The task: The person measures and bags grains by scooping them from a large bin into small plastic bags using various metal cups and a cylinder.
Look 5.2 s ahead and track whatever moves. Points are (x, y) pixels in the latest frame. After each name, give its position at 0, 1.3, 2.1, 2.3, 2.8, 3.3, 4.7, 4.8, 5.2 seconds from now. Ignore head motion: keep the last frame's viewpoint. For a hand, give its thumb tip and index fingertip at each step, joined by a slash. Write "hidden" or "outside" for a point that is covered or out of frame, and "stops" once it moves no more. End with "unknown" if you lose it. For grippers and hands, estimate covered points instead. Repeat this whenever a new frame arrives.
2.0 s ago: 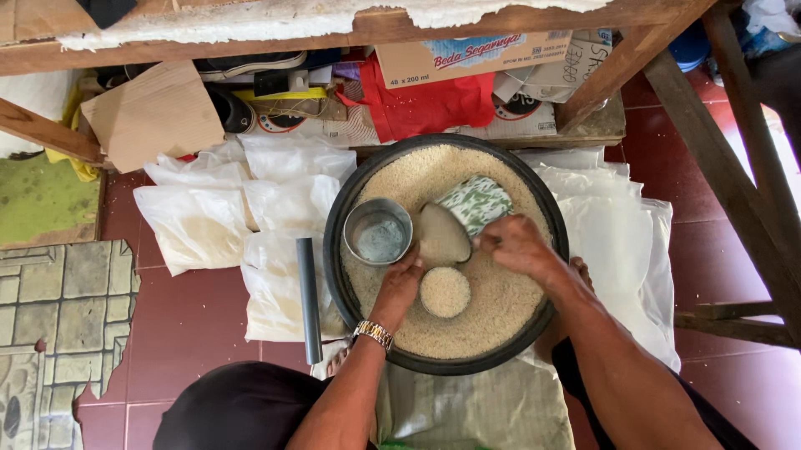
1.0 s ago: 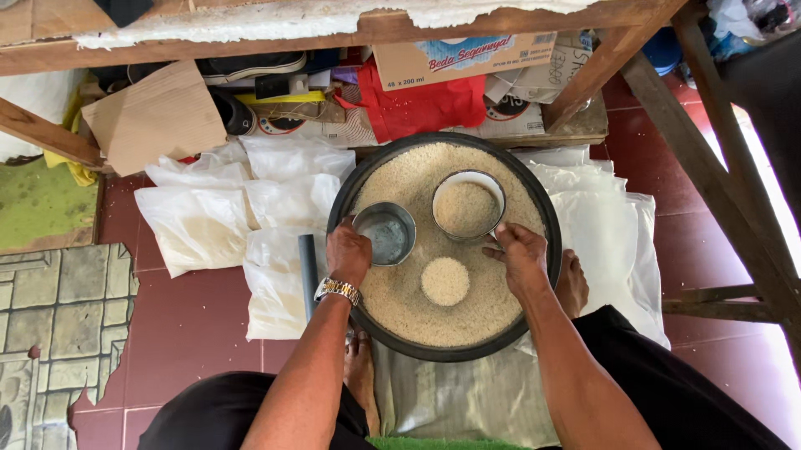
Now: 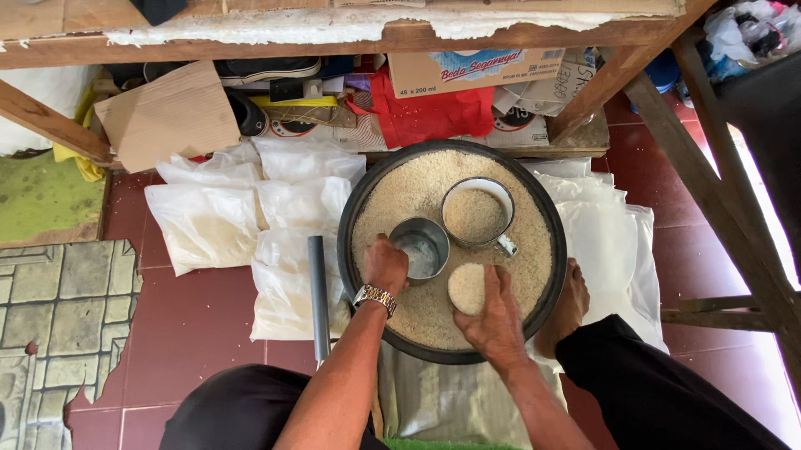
narrow dark metal measuring cup: (471, 289) (473, 262) (484, 230) (490, 223) (493, 211) (500, 211) (510, 197) (507, 196) (505, 191)
left hand: (397, 255)/(395, 254) (419, 245)/(420, 262) (403, 264)/(398, 264) (402, 264)/(398, 268) (390, 230)/(384, 245) (328, 193)/(335, 198) (292, 177)/(304, 194) (295, 174)/(308, 191) (312, 163)/(324, 182)
right hand: (450, 310)/(483, 261) (486, 272)/(490, 260) (490, 239)/(518, 215) (493, 234)/(520, 208) (499, 224)/(521, 191) (505, 222)/(528, 187) (512, 216)/(534, 177) (507, 213)/(533, 174) (503, 211)/(530, 172)

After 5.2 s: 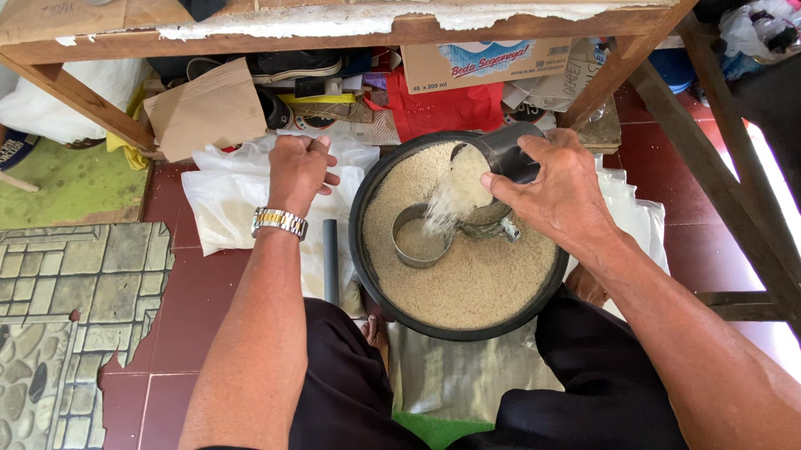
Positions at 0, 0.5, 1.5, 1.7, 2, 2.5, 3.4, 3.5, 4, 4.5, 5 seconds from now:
narrow dark metal measuring cup: (496, 160) (494, 160) (491, 151) (489, 149) (483, 151) (482, 146) (465, 150) (466, 149) (473, 154) (466, 155) (463, 157)
left hand: (323, 138)/(334, 157) (333, 140)/(341, 158) (312, 147)/(319, 166) (311, 148)/(317, 167) (310, 148)/(317, 167) (312, 148)/(315, 169) (309, 148)/(314, 169) (310, 149)/(314, 170) (311, 149)/(310, 173) stops
right hand: (492, 177)/(520, 143) (485, 178)/(513, 141) (480, 180)/(503, 139) (479, 180)/(503, 138) (474, 182)/(496, 140) (471, 183)/(499, 146) (456, 191)/(480, 147) (456, 188)/(481, 143) (463, 195)/(487, 153) (457, 194)/(478, 149) (453, 200)/(476, 152)

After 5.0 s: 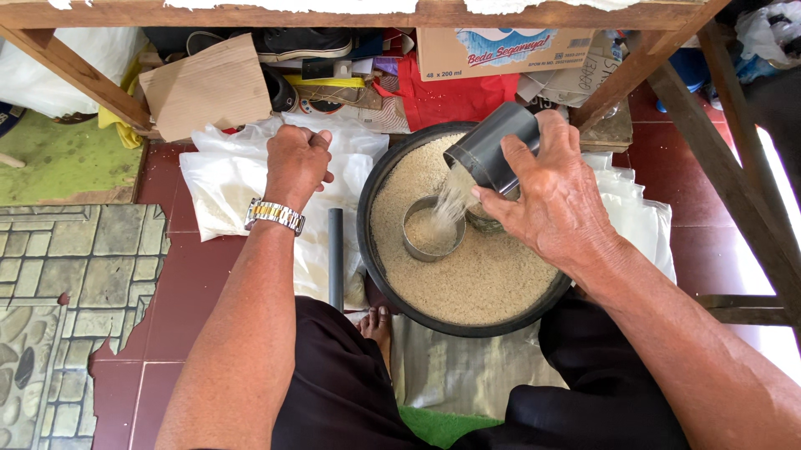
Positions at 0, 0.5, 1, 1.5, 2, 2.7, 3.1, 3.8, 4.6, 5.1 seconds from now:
narrow dark metal measuring cup: (493, 149) (488, 142) (491, 146) (498, 142) (491, 142) (488, 142) (486, 152) (484, 145) (457, 152) (403, 138)
left hand: (325, 136)/(322, 162) (326, 137)/(325, 162) (326, 136)/(322, 162) (327, 138)/(326, 163) (331, 136)/(327, 162) (339, 134)/(332, 160) (334, 135)/(329, 161) (345, 133)/(334, 159) (419, 152)/(410, 134) (386, 154)/(400, 167)
right hand: (478, 193)/(508, 145) (471, 190)/(501, 139) (475, 197)/(504, 143) (482, 193)/(511, 145) (474, 195)/(505, 146) (465, 191)/(504, 149) (469, 202)/(501, 152) (466, 198)/(502, 150) (459, 168)/(478, 134) (508, 155)/(510, 156)

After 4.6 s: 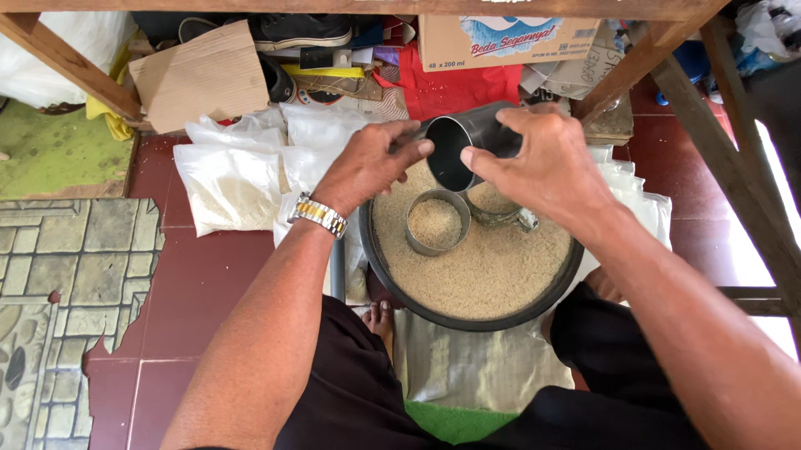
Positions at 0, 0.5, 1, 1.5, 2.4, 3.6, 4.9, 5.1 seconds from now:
green and white enamel mug: (494, 205) (494, 205) (504, 174) (507, 172) (527, 165) (568, 142) (629, 122) (618, 120)
wide metal measuring cup: (437, 222) (437, 222) (437, 222) (437, 222) (435, 225) (433, 248) stops
narrow dark metal measuring cup: (469, 145) (410, 130) (403, 155) (421, 162) (423, 158) (423, 158) (469, 212) (471, 209)
left hand: (430, 146)/(418, 127) (392, 148)/(405, 161) (384, 159)/(389, 170) (415, 163)/(410, 174) (424, 209)/(417, 214) (428, 209)/(409, 214) (458, 203)/(448, 203) (460, 201)/(448, 200)
right hand: (471, 161)/(489, 127) (518, 148)/(519, 150) (526, 200)/(523, 210) (512, 207)/(508, 230) (528, 191)/(544, 210) (567, 164)/(583, 195) (571, 177)/(594, 185) (556, 176)/(583, 181)

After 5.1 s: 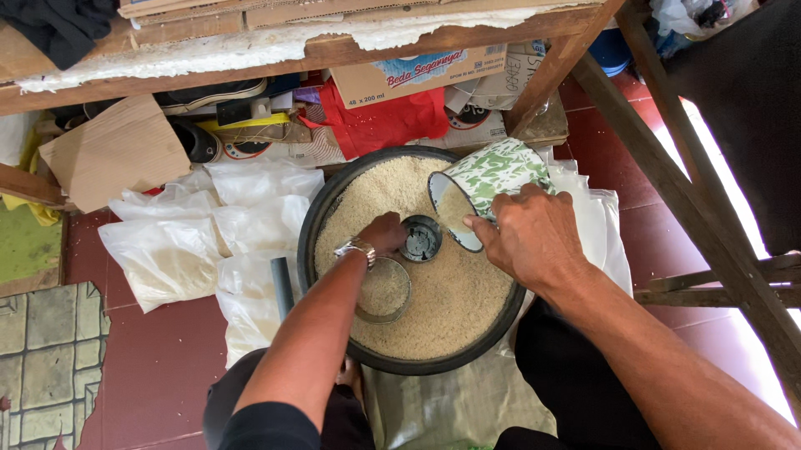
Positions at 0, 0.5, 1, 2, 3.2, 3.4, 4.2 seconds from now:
green and white enamel mug: (489, 189) (485, 180) (477, 185) (479, 168) (479, 164) stops
wide metal measuring cup: (382, 289) (378, 290) (356, 238) (358, 228) stops
left hand: (407, 233)/(396, 231) (357, 278)/(368, 270) (341, 248)/(339, 255) (420, 398)/(418, 403) (424, 396)/(421, 379) (426, 394)/(416, 356) (424, 392)/(419, 368)
right hand: (473, 219)/(503, 217) (466, 218)/(495, 214) (460, 223)/(484, 221) (461, 215)/(499, 215) stops

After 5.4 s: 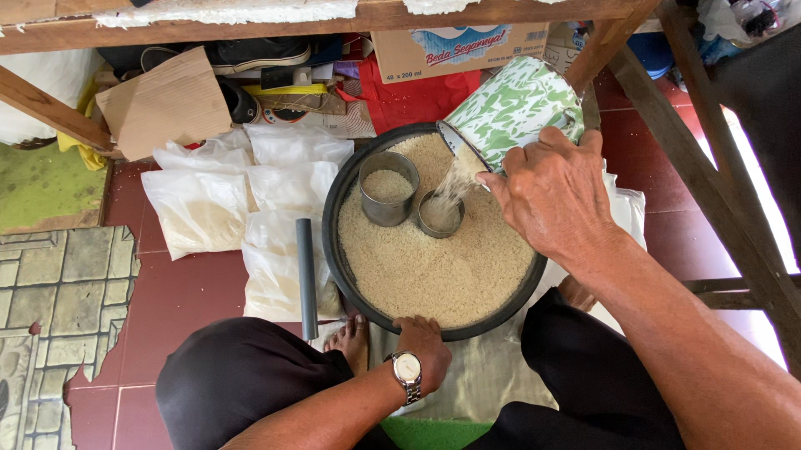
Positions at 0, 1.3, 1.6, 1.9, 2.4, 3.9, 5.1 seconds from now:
green and white enamel mug: (511, 116) (508, 114) (517, 106) (514, 106) (512, 113) (529, 101) (469, 259)
left hand: (430, 372)/(435, 339) (432, 371)/(436, 349) (431, 373)/(434, 345) (431, 374)/(436, 348) (430, 377)/(438, 347) (433, 362)/(434, 349) (438, 307)/(427, 304)
right hand: (483, 181)/(530, 181) (482, 182)/(527, 186) (487, 172)/(531, 183) (484, 175)/(530, 186) (483, 181)/(527, 189) (502, 166)/(533, 197) (456, 290)/(462, 297)

